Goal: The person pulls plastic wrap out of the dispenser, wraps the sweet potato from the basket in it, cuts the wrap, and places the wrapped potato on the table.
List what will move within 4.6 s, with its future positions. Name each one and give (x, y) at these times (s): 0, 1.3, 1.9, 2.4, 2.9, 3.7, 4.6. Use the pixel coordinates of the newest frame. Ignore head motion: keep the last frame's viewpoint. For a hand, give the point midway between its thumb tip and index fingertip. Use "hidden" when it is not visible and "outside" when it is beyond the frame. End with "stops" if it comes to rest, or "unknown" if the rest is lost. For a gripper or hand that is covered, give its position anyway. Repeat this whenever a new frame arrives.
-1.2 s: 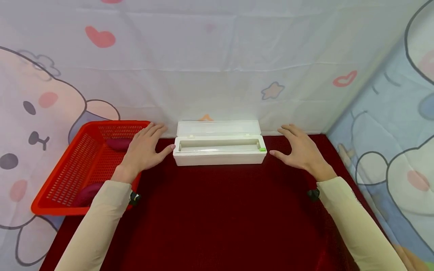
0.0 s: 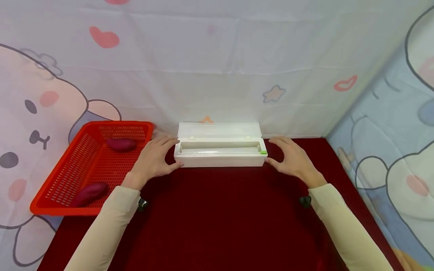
right hand: (263, 149) (256, 153) (255, 154) (254, 153) (253, 153) (254, 151) (254, 147)

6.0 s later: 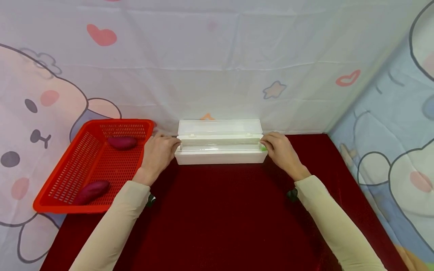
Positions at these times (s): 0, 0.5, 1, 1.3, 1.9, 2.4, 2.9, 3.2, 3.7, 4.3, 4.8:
clear plastic wrap sheet: (220, 146) (221, 145) (221, 143) (221, 142) (221, 142) (220, 142) (221, 142) (221, 141) (221, 140) (221, 135) (221, 134)
left hand: (180, 142) (179, 141) (178, 140) (178, 138) (176, 136) (175, 137) (175, 137) (174, 136) (175, 131) (174, 124) (174, 122)
right hand: (257, 142) (257, 141) (258, 139) (259, 138) (260, 138) (259, 139) (261, 138) (262, 138) (264, 132) (265, 127) (265, 124)

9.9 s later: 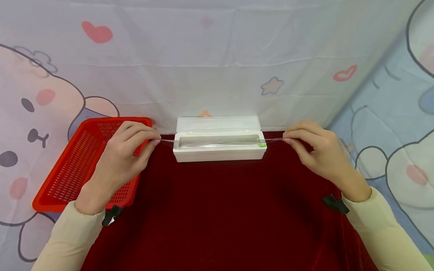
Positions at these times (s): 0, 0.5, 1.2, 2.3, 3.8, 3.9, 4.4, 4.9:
clear plastic wrap sheet: (220, 144) (220, 159) (221, 173) (220, 179) (221, 185) stops
left hand: (161, 141) (164, 161) (168, 185) (170, 198) (174, 215) (174, 215) (175, 220) (175, 221)
right hand: (278, 140) (274, 159) (271, 182) (265, 196) (264, 212) (263, 214) (262, 217) (262, 218)

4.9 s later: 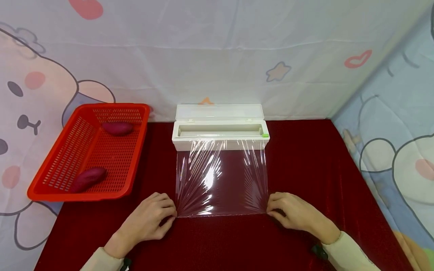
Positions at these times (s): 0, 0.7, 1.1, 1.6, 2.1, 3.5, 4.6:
left hand: (175, 212) (175, 208) (176, 204) (176, 199) (172, 201) (130, 169) (112, 150)
right hand: (263, 210) (260, 207) (259, 202) (258, 199) stops

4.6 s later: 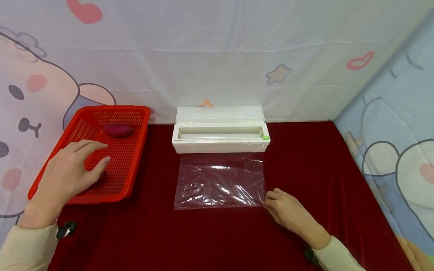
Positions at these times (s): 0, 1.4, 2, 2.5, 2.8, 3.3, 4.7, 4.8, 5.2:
left hand: (112, 153) (103, 162) (107, 167) (106, 171) (105, 173) (104, 175) (106, 172) (107, 171) (109, 168)

